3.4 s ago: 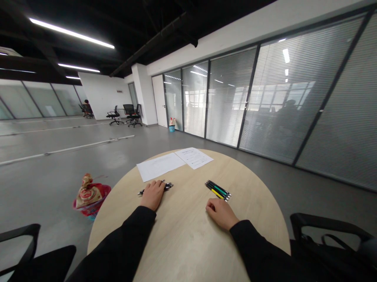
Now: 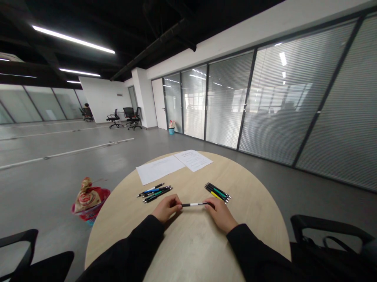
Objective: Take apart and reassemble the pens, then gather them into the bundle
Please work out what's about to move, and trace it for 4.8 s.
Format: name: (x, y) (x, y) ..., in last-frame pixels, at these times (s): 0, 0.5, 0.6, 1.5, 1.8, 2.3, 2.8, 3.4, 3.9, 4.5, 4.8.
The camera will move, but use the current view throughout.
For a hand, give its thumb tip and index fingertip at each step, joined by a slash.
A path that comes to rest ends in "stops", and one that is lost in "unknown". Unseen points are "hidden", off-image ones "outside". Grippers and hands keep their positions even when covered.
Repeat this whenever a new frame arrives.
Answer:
right hand: (206, 205)/(202, 203) (208, 204)/(203, 202) (208, 204)/(203, 202) (208, 204)/(203, 201) (209, 203)/(204, 201) (209, 202)/(207, 202) (210, 202)/(207, 202) (210, 201)/(208, 204) (210, 201)/(209, 206) stops

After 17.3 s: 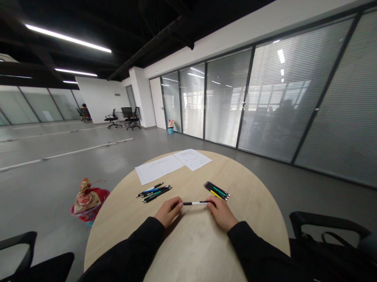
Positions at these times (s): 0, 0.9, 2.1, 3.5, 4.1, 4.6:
black and white pen: (194, 203) (195, 202) (199, 196) (197, 201) (202, 197) (200, 200)
left hand: (185, 203)/(180, 211) (183, 201)/(181, 208) (180, 201)/(177, 209) (180, 201)/(183, 202) (173, 197)/(175, 198) (178, 200)/(180, 202)
right hand: (209, 204)/(204, 205) (209, 203)/(204, 204) (212, 200)/(206, 196) (210, 202)/(205, 201) (212, 200)/(207, 199) (214, 205)/(206, 204)

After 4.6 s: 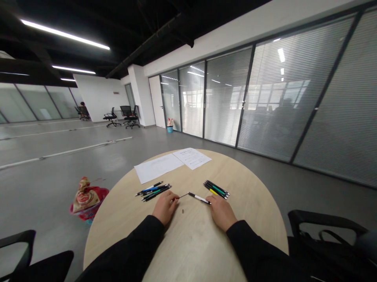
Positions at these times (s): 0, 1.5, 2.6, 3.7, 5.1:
thin ink refill: (181, 197) (193, 203) (195, 205) (195, 206) (179, 195)
left hand: (178, 199)/(180, 201) (180, 202)/(182, 201) (177, 205)/(180, 204) (191, 213)/(195, 202) (176, 197)/(178, 199)
right hand: (213, 203)/(206, 203) (206, 204)/(205, 207) (208, 207)/(207, 211) (209, 203)/(208, 206) (210, 204)/(209, 206)

